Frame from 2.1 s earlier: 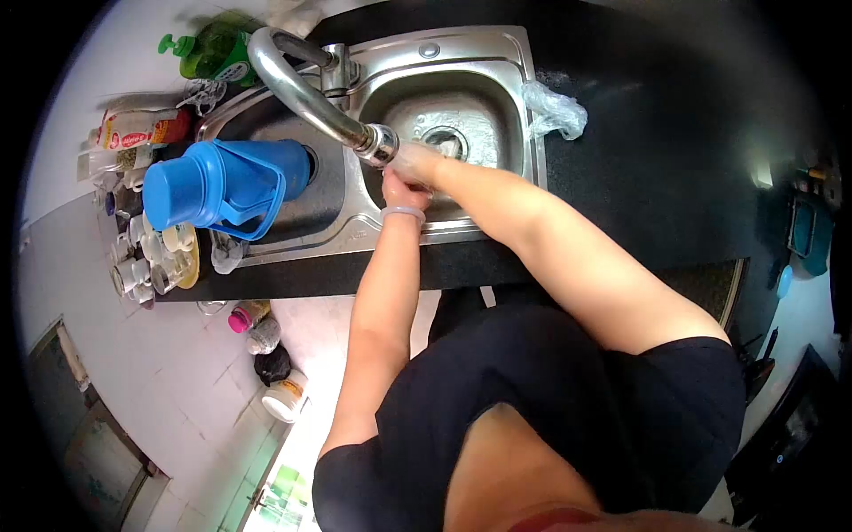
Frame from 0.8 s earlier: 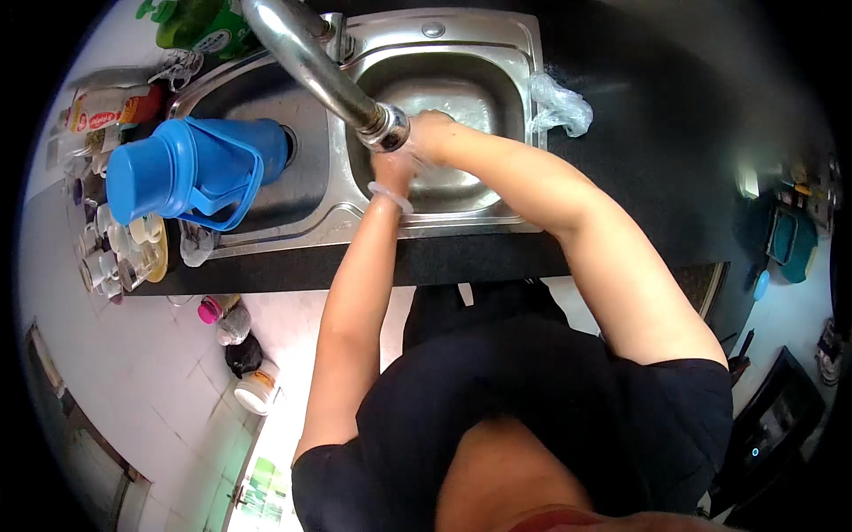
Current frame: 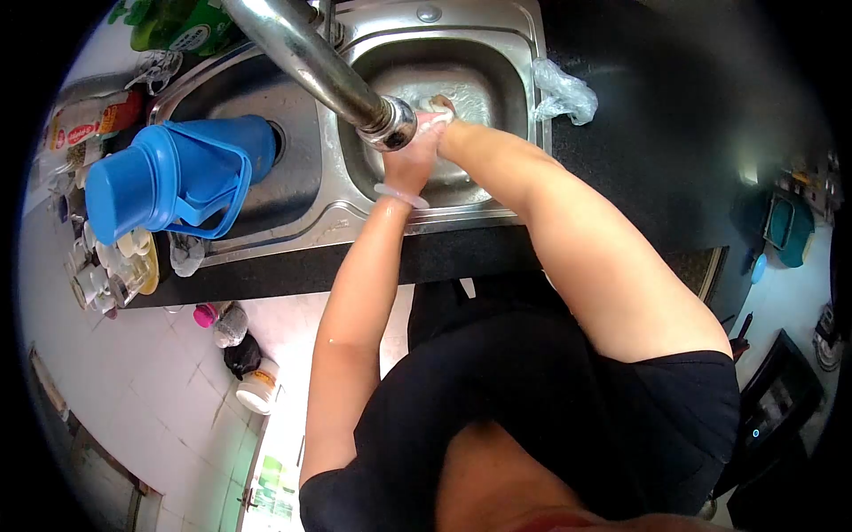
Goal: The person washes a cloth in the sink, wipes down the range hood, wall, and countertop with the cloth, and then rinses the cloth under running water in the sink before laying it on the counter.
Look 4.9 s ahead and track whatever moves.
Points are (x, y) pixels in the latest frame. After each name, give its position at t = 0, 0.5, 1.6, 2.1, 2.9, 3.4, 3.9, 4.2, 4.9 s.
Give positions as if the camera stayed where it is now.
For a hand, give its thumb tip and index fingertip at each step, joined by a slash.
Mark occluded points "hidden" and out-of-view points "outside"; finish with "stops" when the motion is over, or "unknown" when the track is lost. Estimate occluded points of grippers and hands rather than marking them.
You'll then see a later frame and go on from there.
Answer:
white cloth: (438, 109) (424, 107) (417, 138) (434, 139) (425, 154) (419, 144) (422, 157) (431, 149) (433, 123)
left hand: (441, 131)/(440, 119) (436, 128)/(432, 117) (380, 120)/(383, 112) (409, 127)/(433, 125) (417, 129)/(420, 118) (418, 143)/(415, 129) (366, 130)/(381, 121) (436, 165)/(412, 111) (366, 149)/(366, 140)
right hand: (430, 138)/(432, 133) (426, 143)/(426, 136) (420, 111)/(412, 107) (374, 175)/(387, 171) (379, 200)/(380, 184) (416, 141)/(411, 118) (463, 126)/(465, 131) (448, 128)/(420, 144) (479, 131)/(478, 101)

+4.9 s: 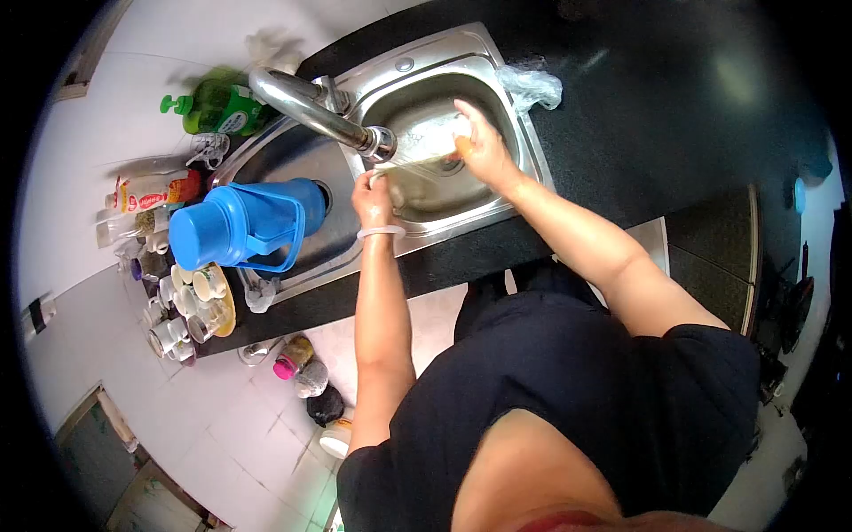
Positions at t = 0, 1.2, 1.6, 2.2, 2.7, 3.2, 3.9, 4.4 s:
white cloth: (426, 144) (446, 180) (430, 184) (442, 167) (484, 157) hidden hidden (545, 167)
left hand: (385, 177)/(384, 171) (451, 180)/(443, 178) (383, 166)/(420, 137) (438, 141)/(441, 140) (488, 154)/(482, 131) (399, 63)/(430, 55) (488, 82)/(487, 113) (418, 179)/(423, 188)
right hand: (457, 137)/(450, 116) (430, 161)/(428, 167) (421, 159)/(403, 174) (455, 180)/(449, 162) (468, 108)/(459, 116) (409, 152)/(433, 145) (486, 214)/(477, 203) (524, 136)/(550, 148)

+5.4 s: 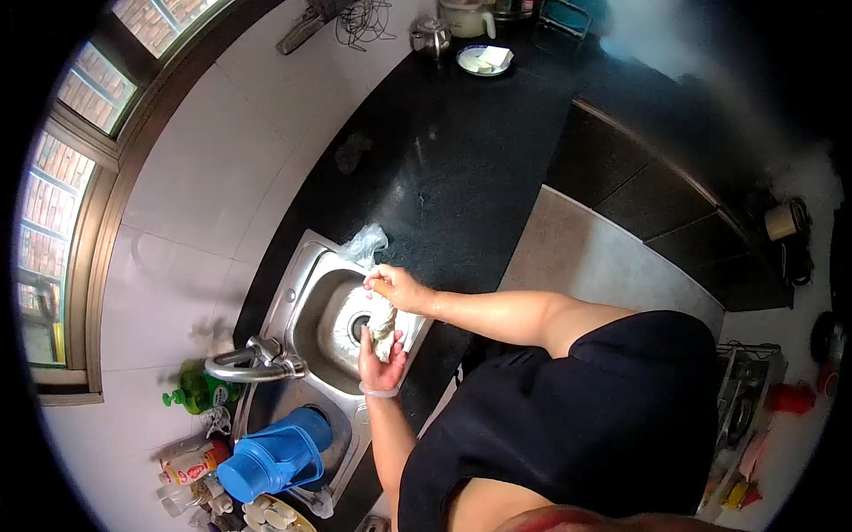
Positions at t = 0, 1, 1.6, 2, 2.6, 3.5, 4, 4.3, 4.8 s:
white cloth: (382, 323) (403, 325) (583, 197) (665, 198) (668, 201) (727, 158) (677, 49) (669, 48) (665, 82)
left hand: (364, 332)/(380, 322) (391, 326)/(380, 304) (554, 191)/(550, 172) (664, 192)/(658, 176) (687, 204)/(688, 201) (737, 165)/(734, 159) (687, 49)/(686, 42) (688, 54)/(687, 51) (666, 74)/(666, 72)
right hand: (370, 283)/(367, 282) (406, 334)/(401, 320) (607, 201)/(586, 192) (668, 193)/(665, 186) (740, 179)/(728, 159) (736, 177)/(720, 169) (699, 148)/(693, 152) (712, 158)/(707, 163) (715, 178)/(709, 181)

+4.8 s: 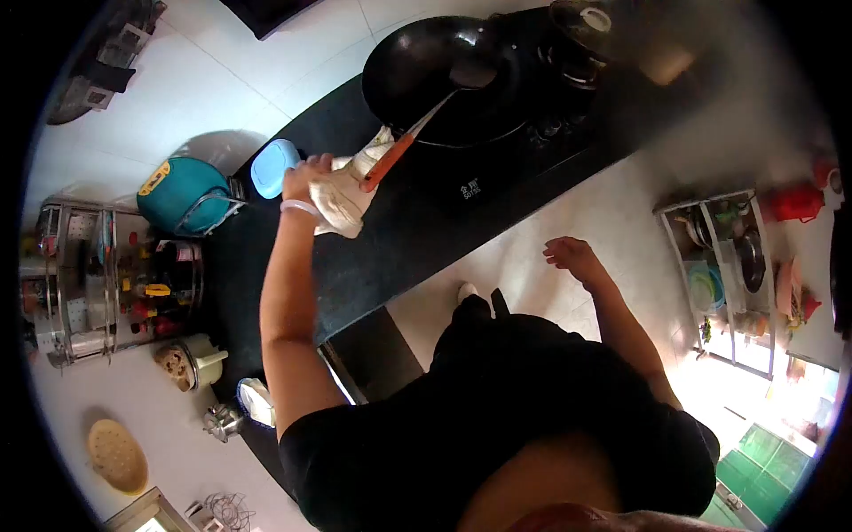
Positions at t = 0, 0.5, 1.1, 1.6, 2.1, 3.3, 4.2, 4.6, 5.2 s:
white cloth: (346, 190) (360, 192) (264, 199) (288, 243) (311, 244) (382, 246) (391, 244) (412, 214) (402, 217)
left hand: (330, 174)/(327, 162) (339, 180)/(337, 177) (204, 177)/(221, 163) (247, 228)/(247, 230) (281, 254)/(259, 250) (320, 242)/(309, 231) (371, 181)/(365, 176) (414, 167)/(399, 151) (392, 277)/(364, 267)
right hand: (554, 246)/(548, 249) (546, 250)/(539, 251) (541, 246)/(536, 248) (543, 243)/(538, 244) (529, 243)/(525, 243) (483, 265)/(479, 249) (463, 270)/(453, 257) (471, 261)/(465, 243) (480, 266)/(468, 246)

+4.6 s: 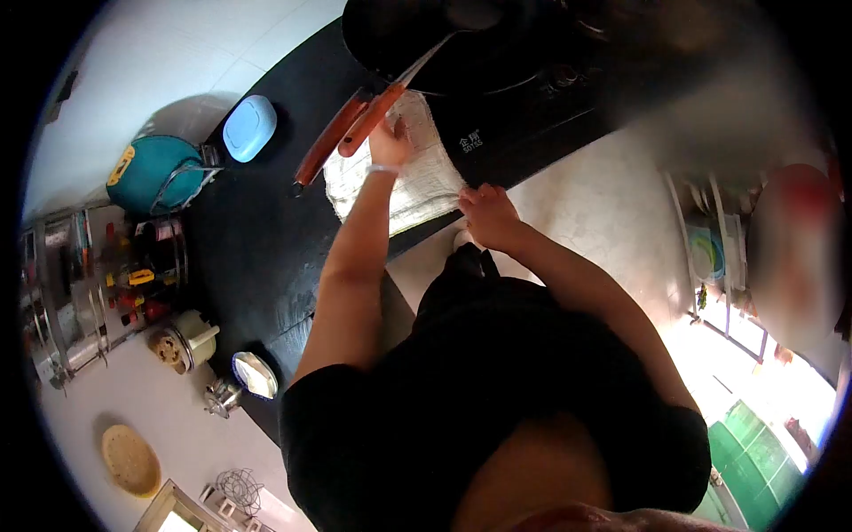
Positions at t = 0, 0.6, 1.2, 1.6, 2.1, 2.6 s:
left hand: (405, 118)/(388, 100) (384, 241)/(352, 232) (368, 222)/(359, 223) (402, 122)/(393, 120) (399, 134)/(387, 127) (524, 196)/(518, 191)
right hand: (471, 224)/(464, 203) (480, 230)/(467, 207) (548, 251)/(550, 237) (594, 310)/(595, 312) (583, 276)/(582, 278) (576, 301)/(578, 301)

